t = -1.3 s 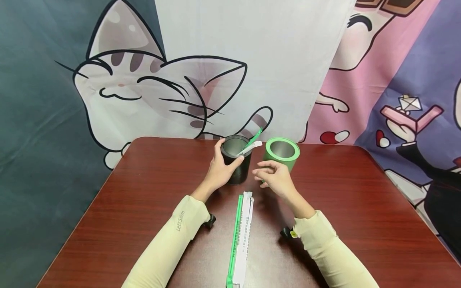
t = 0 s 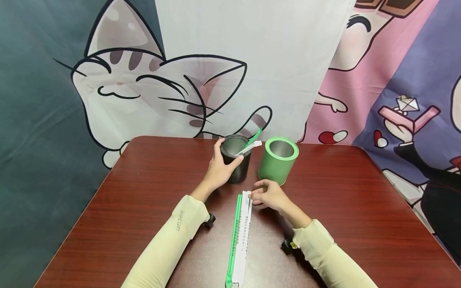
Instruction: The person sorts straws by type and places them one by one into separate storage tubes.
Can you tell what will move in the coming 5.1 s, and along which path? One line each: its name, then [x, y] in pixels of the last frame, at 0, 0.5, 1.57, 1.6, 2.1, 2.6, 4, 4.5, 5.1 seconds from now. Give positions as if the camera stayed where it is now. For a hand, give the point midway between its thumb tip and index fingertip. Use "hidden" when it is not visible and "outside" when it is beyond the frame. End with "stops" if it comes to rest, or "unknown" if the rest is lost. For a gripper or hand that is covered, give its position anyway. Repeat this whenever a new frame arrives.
white paper-wrapped straw: [246, 240] [246, 240] [248, 241] [248, 241] [257, 242] [275, 242] [274, 216] [273, 185] [277, 168]
right hand: [251, 192] [251, 195] [250, 202] [250, 202] [252, 206] [254, 211] [266, 180] [285, 162] [295, 153]

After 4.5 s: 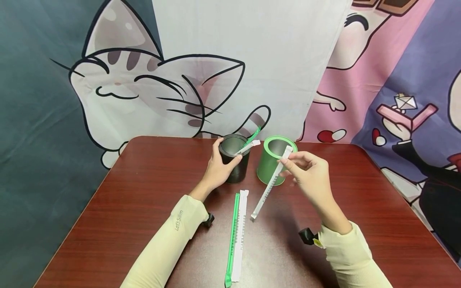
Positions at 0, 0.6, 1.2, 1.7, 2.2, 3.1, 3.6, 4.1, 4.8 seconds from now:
white paper-wrapped straw: [271, 184] [274, 167] [276, 150] [282, 146] [273, 146] [259, 147] [253, 147] [251, 147] [247, 146]
right hand: [283, 161] [293, 152] [296, 144] [304, 142] [292, 144] [275, 145] [265, 146] [261, 146] [253, 146]

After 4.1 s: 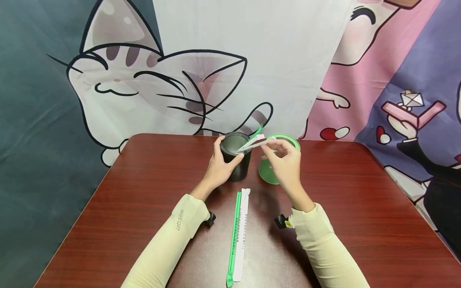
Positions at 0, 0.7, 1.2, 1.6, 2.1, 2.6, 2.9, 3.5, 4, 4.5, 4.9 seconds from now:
right hand: [263, 145] [255, 145] [249, 145] [245, 146] [246, 150] [247, 156] [249, 160] [247, 173] [245, 184] [245, 193] [246, 198]

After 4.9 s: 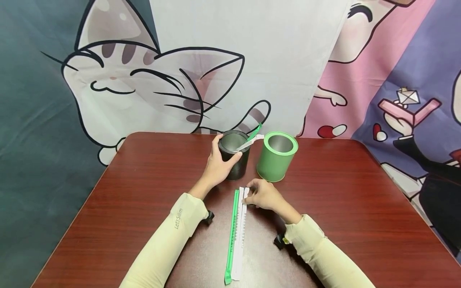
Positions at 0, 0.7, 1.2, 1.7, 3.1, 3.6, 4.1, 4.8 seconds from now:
white paper-wrapped straw: [243, 232] [247, 236] [257, 240] [277, 241] [269, 189] [279, 163] [286, 145] [294, 131]
right hand: [244, 196] [249, 201] [253, 209] [256, 212] [277, 161] [294, 142] [306, 129] [317, 118]

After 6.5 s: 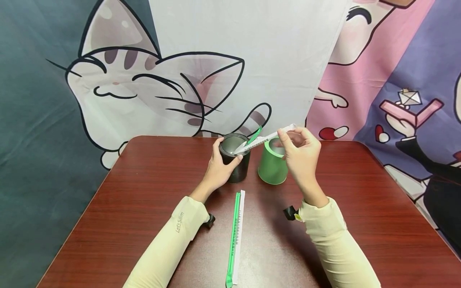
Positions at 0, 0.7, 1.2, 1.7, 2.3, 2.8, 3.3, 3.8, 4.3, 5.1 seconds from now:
white paper-wrapped straw: [262, 140] [251, 143] stops
left hand: [231, 146] [231, 146] [231, 146] [231, 146] [232, 146] [231, 146] [231, 146] [231, 145] [229, 145] [224, 158]
right hand: [282, 132] [265, 138] [260, 140] [257, 141] [252, 143] [248, 145] [247, 148] [249, 151] [251, 156] [256, 160]

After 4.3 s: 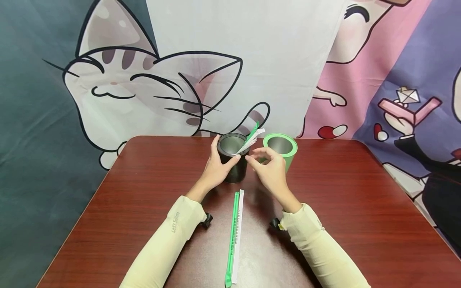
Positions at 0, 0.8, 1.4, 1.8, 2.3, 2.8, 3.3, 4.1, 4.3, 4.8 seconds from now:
left hand: [227, 145] [222, 157] [232, 167] [240, 172] [251, 177] [255, 184] [252, 184] [246, 181] [244, 181] [240, 192]
right hand: [250, 155] [254, 160] [255, 165] [263, 170] [278, 165] [288, 153] [288, 144] stops

